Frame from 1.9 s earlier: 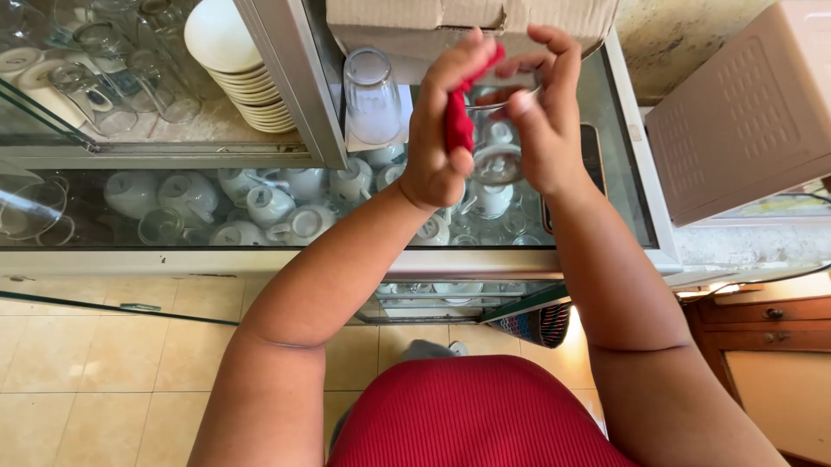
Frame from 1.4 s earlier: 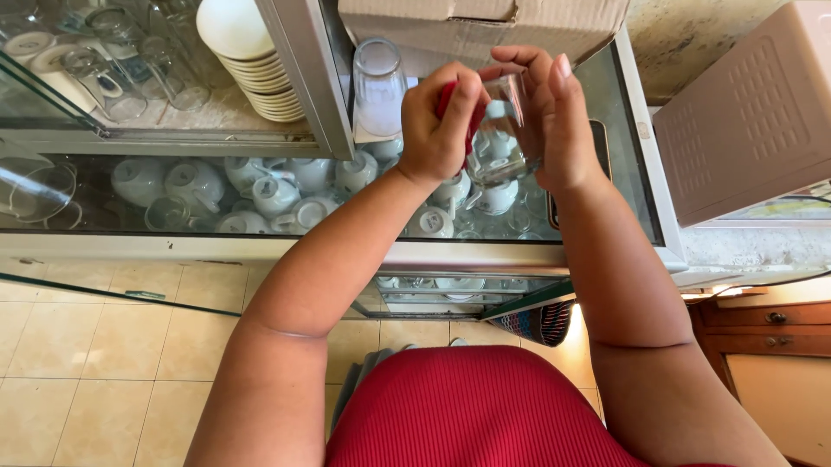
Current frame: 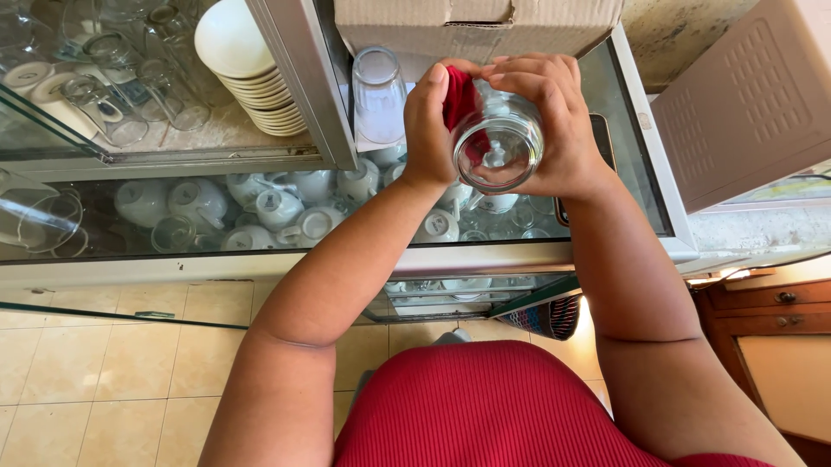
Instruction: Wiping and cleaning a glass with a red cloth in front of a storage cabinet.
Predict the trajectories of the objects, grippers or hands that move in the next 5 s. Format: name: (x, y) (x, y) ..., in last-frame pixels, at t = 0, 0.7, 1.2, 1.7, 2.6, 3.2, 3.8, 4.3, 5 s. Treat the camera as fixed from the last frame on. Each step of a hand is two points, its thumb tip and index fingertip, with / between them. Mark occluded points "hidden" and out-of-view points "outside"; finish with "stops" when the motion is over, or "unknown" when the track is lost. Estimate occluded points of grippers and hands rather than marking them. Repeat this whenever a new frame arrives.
red cloth: (458, 101) (475, 151) (490, 133) (445, 162) (345, 342) outside outside (126, 430) (214, 290)
clear drinking glass: (497, 140) (506, 125) hidden hidden (380, 317) outside outside (155, 417) (278, 294)
left hand: (435, 70)/(477, 78) (490, 185)/(510, 83) (527, 139)/(526, 67) (546, 153)/(510, 71) (429, 355)/(320, 291) outside outside (49, 394)/(126, 329) (235, 331)/(223, 227)
right hand: (468, 160)/(501, 85) (520, 164)/(488, 76) (469, 202)/(455, 111) (441, 174)/(449, 119) (384, 328)/(371, 289) outside outside/(111, 450) (161, 457)/(123, 430) (298, 325)/(333, 269)

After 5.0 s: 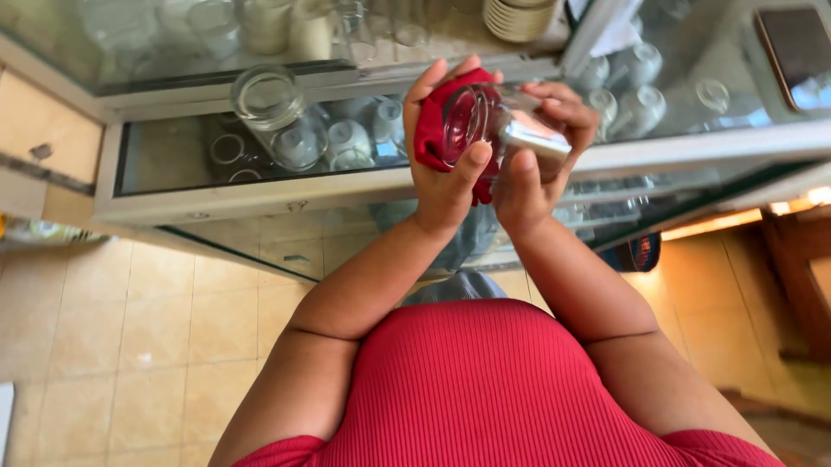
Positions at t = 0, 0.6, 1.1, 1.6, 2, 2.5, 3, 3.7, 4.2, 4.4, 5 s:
red cloth: (444, 127) (463, 159) (556, 168) (603, 189) (598, 168) (609, 154) hidden hidden hidden hidden (581, 166)
clear drinking glass: (504, 130) (502, 170) (596, 194) (653, 189) (645, 154) hidden hidden hidden hidden hidden hidden
left hand: (483, 152)/(442, 74) (521, 210)/(492, 123) (547, 114)/(600, 123) (621, 146)/(613, 152) (620, 144)/(605, 135) (618, 147)/(611, 138) (615, 136)/(603, 126) (623, 124)/(627, 102) (603, 135)/(596, 131) (610, 142)/(611, 133) (579, 149)/(604, 104)
right hand: (523, 157)/(551, 109) (489, 216)/(533, 136) (567, 215)/(638, 153) (638, 218)/(686, 161) (627, 169)/(677, 135) (619, 143)/(663, 125) (632, 136)/(664, 122) (616, 138)/(635, 111) (620, 147)/(623, 123) (618, 157)/(615, 138) (596, 172)/(577, 160)

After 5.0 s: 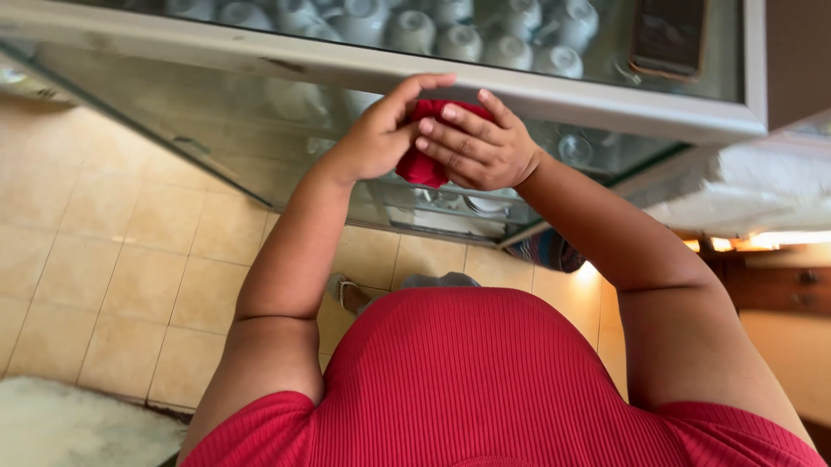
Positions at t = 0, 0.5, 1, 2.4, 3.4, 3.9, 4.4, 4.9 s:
red cloth: (428, 145) (260, 26) outside outside (509, 35) (490, 15) (496, 14) (505, 23)
left hand: (431, 128)/(452, 82) (251, 46)/outside outside outside (482, 5)/outside (540, 34)/(550, 14) (544, 91)/(559, 44) (478, 12)/outside
right hand: (447, 154)/(419, 136) (285, 95)/outside outside (399, 20)/outside unknown

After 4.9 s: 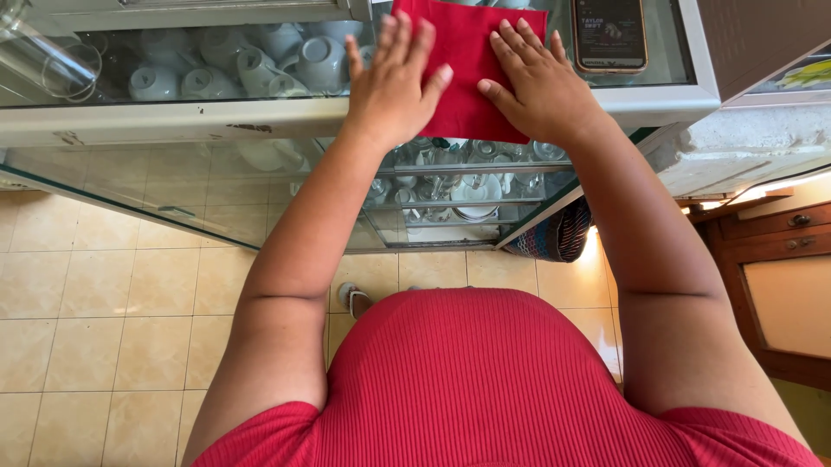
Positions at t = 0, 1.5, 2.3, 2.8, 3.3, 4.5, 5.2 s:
red cloth: (470, 71) (452, 68) (471, 50) (482, 55) (463, 61) (351, 29) (170, 18)
left hand: (443, 66)/(421, 24) (369, 43)/(387, 38) unknown
right hand: (483, 82)/(499, 28) (543, 49)/(511, 58) (493, 31)/outside outside/(527, 1) (503, 44)/(480, 35) outside (169, 16)/outside

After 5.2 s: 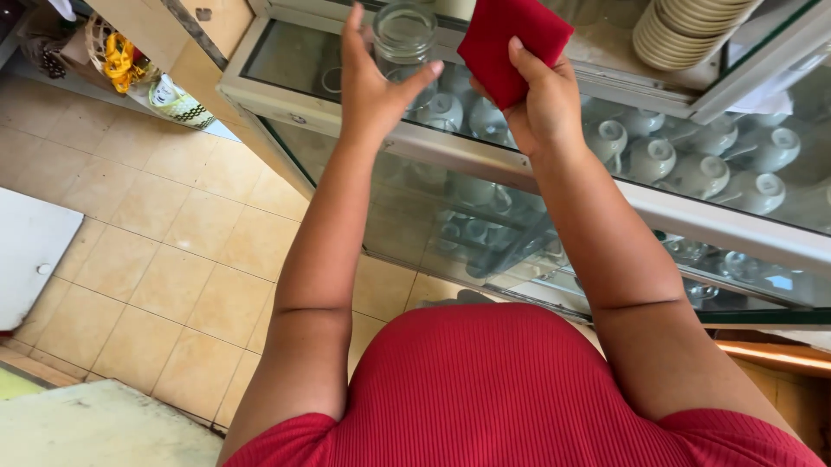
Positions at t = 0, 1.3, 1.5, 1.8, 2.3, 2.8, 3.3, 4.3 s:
red cloth: (512, 45) outside outside outside outside outside outside outside
clear drinking glass: (404, 45) outside outside outside outside outside outside outside
left hand: (435, 65)/(362, 7) outside outside outside outside outside outside outside
right hand: (519, 45)/(517, 25) outside outside outside outside outside outside outside

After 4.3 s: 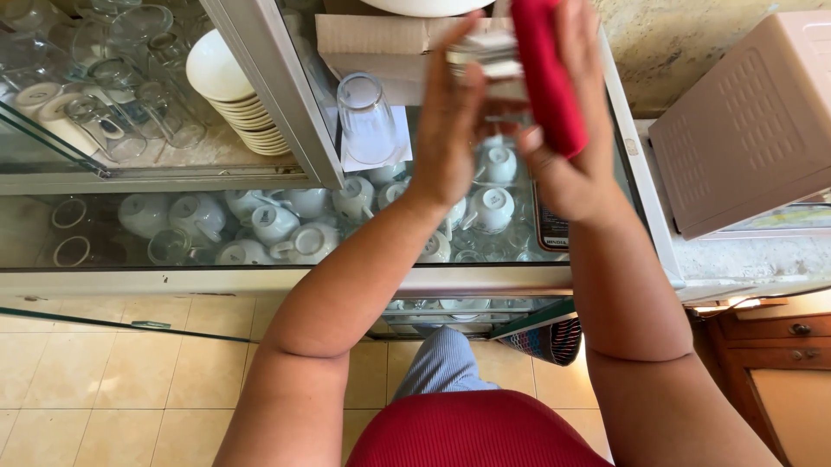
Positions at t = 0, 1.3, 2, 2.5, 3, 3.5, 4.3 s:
red cloth: (548, 75) (476, 124) (523, 99) (521, 116) (515, 123) (536, 98) (478, 128)
clear drinking glass: (491, 80) (432, 57) (479, 76) (462, 67) (441, 58) (456, 57) (435, 72)
left hand: (467, 76)/(475, 17) (404, 64)/(401, 24) (446, 73)/(472, 36) (402, 65)/(449, 17) (459, 81)/(424, 17) (449, 73)/(456, 42) (431, 65)/(435, 26)
right hand: (512, 145)/(563, 28) (465, 174)/(478, 85) (506, 140)/(537, 55) (533, 156)/(559, 52) (518, 181)/(543, 58) (531, 166)/(547, 48) (478, 171)/(489, 79)

